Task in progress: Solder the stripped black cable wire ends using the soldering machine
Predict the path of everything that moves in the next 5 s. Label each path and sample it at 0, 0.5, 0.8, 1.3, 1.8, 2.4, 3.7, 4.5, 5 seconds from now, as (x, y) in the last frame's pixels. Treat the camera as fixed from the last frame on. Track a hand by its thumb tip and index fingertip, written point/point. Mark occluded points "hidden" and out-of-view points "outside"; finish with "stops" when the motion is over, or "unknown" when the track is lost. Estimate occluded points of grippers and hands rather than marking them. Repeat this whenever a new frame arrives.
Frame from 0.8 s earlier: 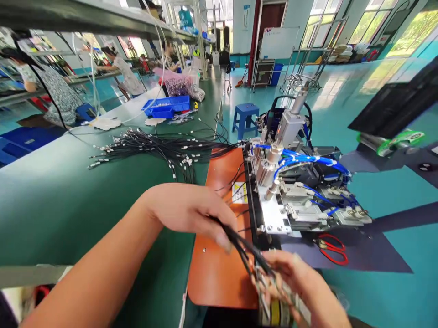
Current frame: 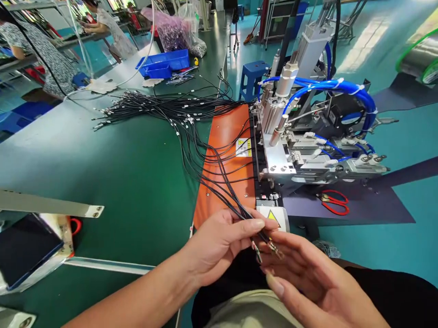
left hand: (267, 225)/(273, 225) (273, 221)/(273, 236) (274, 222)/(273, 238) (276, 221)/(272, 237) (283, 238)/(270, 233) (283, 238)/(270, 237) (284, 236)/(275, 233) (285, 238)/(273, 231) (274, 231)/(271, 230)
right hand: (269, 281)/(263, 239) (276, 260)/(265, 260) (276, 263)/(266, 261) (275, 267)/(264, 261) (283, 268)/(276, 251) (283, 252)/(277, 265) (276, 258)/(269, 250) (272, 258)/(266, 249) (278, 248)/(271, 238)

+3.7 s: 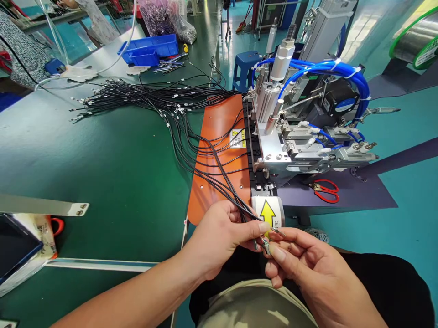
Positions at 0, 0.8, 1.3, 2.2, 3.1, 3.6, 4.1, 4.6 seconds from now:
left hand: (280, 224)/(270, 221) (280, 225)/(268, 220) (269, 220)/(266, 219) (270, 221)/(259, 221) (267, 213)/(253, 220) stops
right hand: (272, 246)/(264, 238) (267, 246)/(261, 238) (273, 237)/(266, 227) (264, 241)/(257, 248) (268, 239)/(261, 243) (266, 239)/(260, 242) (262, 234)/(256, 236) (260, 233)/(256, 236)

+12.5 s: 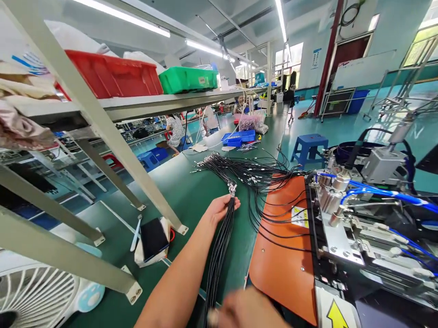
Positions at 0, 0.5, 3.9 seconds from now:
thick bundle of black cables: (220, 248) (236, 244) (232, 234)
right hand: (221, 279)/(229, 295) (237, 195)/(239, 195) (241, 186)/(243, 187)

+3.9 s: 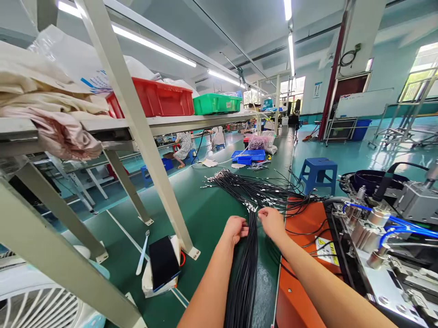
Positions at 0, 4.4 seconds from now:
thick bundle of black cables: (247, 266) (266, 234)

